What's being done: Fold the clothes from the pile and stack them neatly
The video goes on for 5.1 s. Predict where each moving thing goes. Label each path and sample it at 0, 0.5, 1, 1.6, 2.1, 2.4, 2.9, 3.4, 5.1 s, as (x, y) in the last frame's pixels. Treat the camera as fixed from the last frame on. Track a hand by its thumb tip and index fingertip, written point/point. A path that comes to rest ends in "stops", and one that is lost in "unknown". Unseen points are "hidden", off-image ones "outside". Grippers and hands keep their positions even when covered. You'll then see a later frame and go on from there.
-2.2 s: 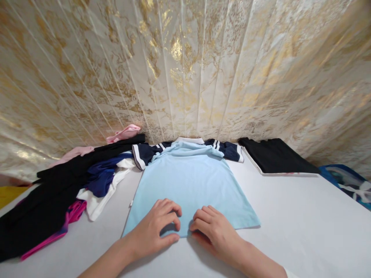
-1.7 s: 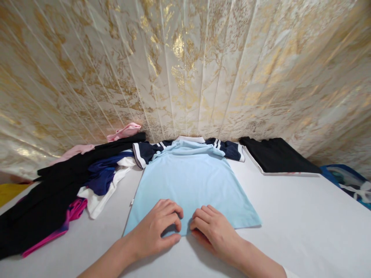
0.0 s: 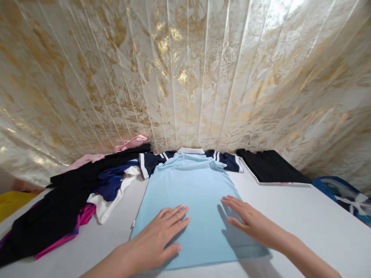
light blue polo shirt with navy sleeves: (192, 198) (191, 198) (192, 208) (191, 201) (191, 201) (192, 199) (193, 202) (190, 208) (190, 208)
left hand: (181, 247)/(194, 222) (220, 262)/(228, 235) (219, 270)/(230, 252) (194, 222)/(196, 199) (179, 165)/(178, 159) (180, 157)/(182, 156) (176, 159)/(177, 155) (178, 164)/(179, 159) unknown
right hand: (227, 218)/(220, 203) (231, 200)/(223, 198) (220, 193)/(213, 189) (201, 180)/(204, 171) (211, 177)/(215, 168) (202, 161)/(201, 157) (204, 161)/(205, 156) (207, 167)/(206, 159) unknown

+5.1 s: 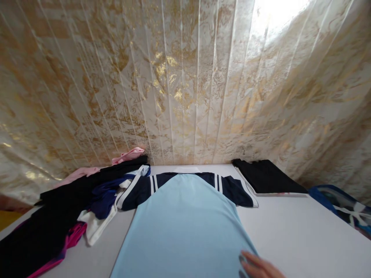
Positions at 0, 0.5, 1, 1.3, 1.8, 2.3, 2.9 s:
light blue polo shirt with navy sleeves: (185, 230) (185, 227) (189, 216) (188, 213) stops

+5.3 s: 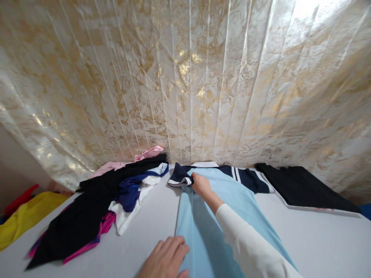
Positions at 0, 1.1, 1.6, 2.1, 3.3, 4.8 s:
light blue polo shirt with navy sleeves: (219, 220) (226, 234) (226, 234) (227, 245) (224, 238) (226, 231)
left hand: (183, 266)/(187, 243) (187, 261)/(192, 230) outside outside outside (250, 186)/(253, 188)
right hand: (189, 182)/(191, 178) (203, 230)/(195, 214) outside outside (264, 254)/(258, 245) unknown

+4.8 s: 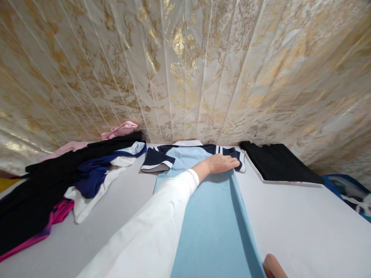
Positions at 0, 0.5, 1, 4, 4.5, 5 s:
light blue polo shirt with navy sleeves: (203, 205) (193, 207) (193, 213) (190, 201) (190, 196) (189, 192)
left hand: (230, 164)/(233, 166) (210, 172)/(213, 175) outside unknown

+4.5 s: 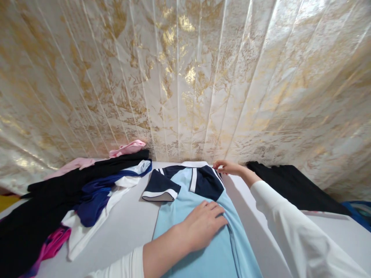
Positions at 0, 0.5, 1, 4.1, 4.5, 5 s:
light blue polo shirt with navy sleeves: (198, 225) (197, 220) (199, 217) (193, 223) (195, 218) (203, 218)
left hand: (218, 225)/(225, 223) (201, 191)/(206, 192) (208, 186)/(212, 189) (149, 143)/(150, 150) (204, 204)/(204, 208) (228, 199)/(228, 190)
right hand: (214, 170)/(213, 169) (217, 171)/(212, 168) (218, 171)/(210, 169) (231, 256)/(224, 233) (216, 189)/(212, 185) (237, 189)/(234, 178)

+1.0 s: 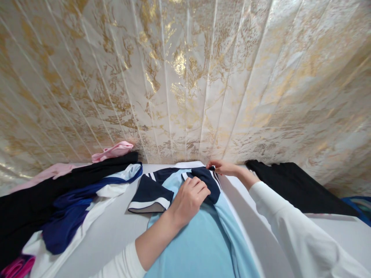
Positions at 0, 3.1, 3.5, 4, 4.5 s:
light blue polo shirt with navy sleeves: (195, 229) (188, 237) (191, 230) (200, 229) (202, 223)
left hand: (204, 192)/(209, 195) (134, 145)/(136, 153) (200, 214)/(201, 218) (228, 206)/(227, 195) (223, 185)/(217, 174)
right hand: (216, 172)/(207, 170) outside/(225, 249) (214, 194)/(210, 190) (237, 193)/(233, 180) (253, 176)/(242, 175)

